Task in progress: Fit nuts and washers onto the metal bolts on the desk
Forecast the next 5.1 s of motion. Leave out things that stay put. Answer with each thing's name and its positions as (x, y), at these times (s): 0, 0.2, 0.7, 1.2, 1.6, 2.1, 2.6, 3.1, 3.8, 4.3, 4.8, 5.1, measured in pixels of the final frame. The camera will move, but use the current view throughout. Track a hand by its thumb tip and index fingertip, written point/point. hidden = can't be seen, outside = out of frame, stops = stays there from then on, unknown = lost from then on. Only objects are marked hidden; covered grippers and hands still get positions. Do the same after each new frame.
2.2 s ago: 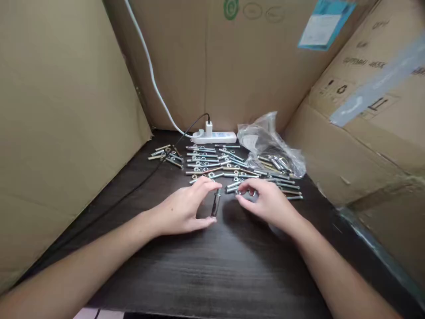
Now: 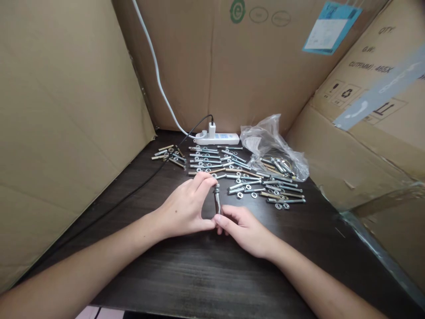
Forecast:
dark metal bolt: (218, 202) (219, 200) (219, 195) (222, 195) (223, 196) (224, 197) (225, 194) (224, 194) (224, 193) (224, 195) stops
silver hex nut: (216, 185) (217, 184) (213, 184) (211, 190) (213, 193) stops
left hand: (218, 218)/(220, 187) (220, 217)/(221, 186) (210, 190)/(214, 184) (211, 187)/(208, 189) (210, 191)/(212, 188) (214, 195)/(201, 206) (213, 195)/(211, 196) (212, 190)/(201, 204) (211, 199)/(214, 193) (213, 193)/(210, 200) (213, 199)/(213, 195) (208, 197)/(217, 193)
right hand: (215, 217)/(219, 233) (217, 213)/(224, 229) (223, 207)/(231, 221) (230, 192)/(235, 211) (234, 190)/(238, 207) (235, 190)/(238, 206) (235, 188)/(237, 205) (236, 188)/(239, 204) (236, 188)/(238, 205) (235, 188)/(238, 205) (236, 187)/(241, 207) (233, 190)/(239, 209)

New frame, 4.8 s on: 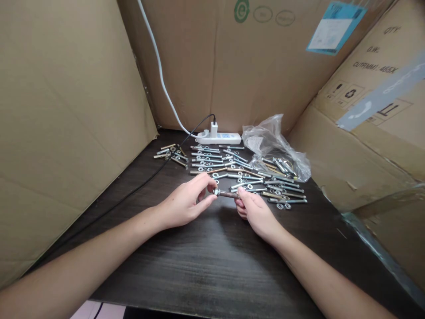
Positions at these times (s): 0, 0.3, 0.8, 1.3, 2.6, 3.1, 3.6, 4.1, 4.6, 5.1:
left hand: (215, 197)/(215, 194) (211, 196)/(219, 192) (217, 197)/(208, 205) (216, 194)/(210, 202) (216, 199)/(216, 197) (217, 195)/(209, 206) (214, 201)/(215, 199) (217, 194)/(212, 202) stops

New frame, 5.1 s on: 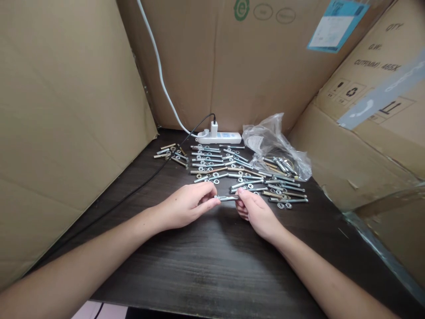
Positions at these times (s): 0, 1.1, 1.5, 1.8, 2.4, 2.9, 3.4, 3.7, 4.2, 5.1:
dark metal bolt: (226, 198) (225, 201) (226, 199) (227, 200) (227, 200) (227, 202) (226, 202) (224, 201) (255, 173) hidden
silver hex nut: (218, 198) (218, 201) (220, 199) (220, 201) (220, 199) (221, 202) (219, 202) (218, 201) (247, 169) hidden
left hand: (220, 202)/(213, 204) (220, 208)/(216, 203) (218, 206)/(218, 204) (218, 201)/(218, 202) (218, 205)/(215, 206) (220, 207)/(216, 206) (219, 205)/(218, 206) (217, 206)/(216, 203) (211, 197)/(214, 192) (210, 198)/(214, 197)
right hand: (238, 188)/(242, 205) (235, 193)/(240, 209) (236, 191)/(243, 208) (236, 192)/(242, 208) (235, 192)/(242, 208) (235, 192)/(242, 208) (234, 192)/(241, 208) (233, 193)/(241, 208) (261, 171)/(257, 183) (278, 169)/(282, 168)

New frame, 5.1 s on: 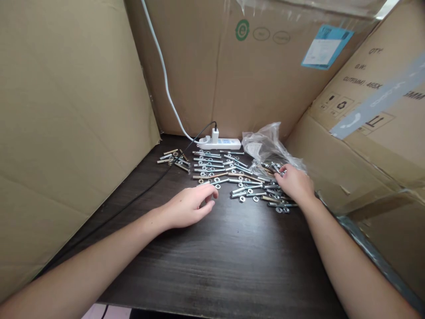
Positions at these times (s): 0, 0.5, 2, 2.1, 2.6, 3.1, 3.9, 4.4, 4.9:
left hand: (213, 203)/(217, 201) (212, 204)/(214, 207) (236, 200)/(234, 196) (236, 200)/(235, 197) (229, 190)/(228, 189) (228, 190)/(228, 187) (229, 189)/(230, 185) (237, 196)/(238, 194) (241, 191)/(242, 189)
right hand: (277, 174)/(280, 174) (263, 198)/(259, 196) (258, 191)/(253, 190) (259, 191)/(255, 190) (260, 187)/(256, 186) (256, 191)/(252, 189) (256, 189)/(253, 188) (251, 196)/(244, 192) (248, 196)/(242, 191)

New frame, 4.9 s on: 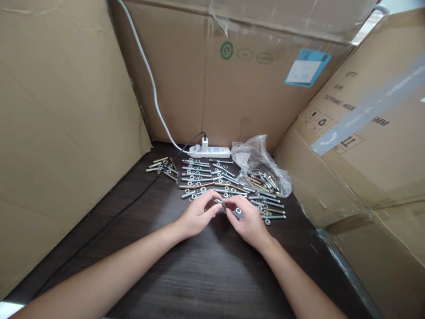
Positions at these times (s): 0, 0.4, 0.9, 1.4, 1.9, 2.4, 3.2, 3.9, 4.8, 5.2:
short silver bolt: (220, 203) (221, 202) (215, 201) (210, 203) (211, 204) (212, 204) (213, 205) (224, 223) stops
thin metal washer: (238, 210) (238, 210) (238, 210) (238, 210) (238, 210) (240, 211) hidden hidden (230, 221) (229, 220)
left hand: (221, 205)/(223, 203) (223, 201)/(219, 198) (216, 196)/(215, 195) (214, 200)/(215, 202) (215, 200)/(217, 205) (215, 200)/(219, 206) (218, 201)/(221, 207) (229, 223)/(231, 228) (232, 215)/(225, 231) (230, 215)/(226, 231)
right hand: (229, 209)/(223, 205) (227, 211)/(221, 206) (248, 197)/(243, 196) (242, 207)/(238, 205) (242, 209)/(238, 206) (242, 212)/(240, 212) (241, 206)/(240, 209) (230, 215)/(228, 219) (230, 213)/(230, 221) (231, 212)/(232, 221)

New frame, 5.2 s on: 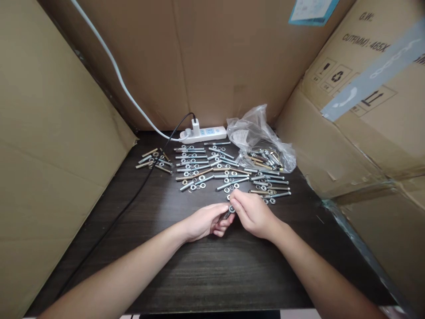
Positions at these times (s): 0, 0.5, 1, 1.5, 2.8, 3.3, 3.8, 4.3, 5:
flat silver washer: (236, 186) (236, 186) (236, 186) (236, 189) (236, 188) (229, 207) (229, 210) (228, 213) (224, 205)
right hand: (233, 201)/(234, 210) (230, 201)/(234, 212) (239, 189)/(236, 191) (239, 192)/(236, 193) (238, 191)/(237, 193) (232, 204)/(233, 219) (229, 205)/(234, 220) (234, 203)/(229, 198) (235, 202)/(230, 196)

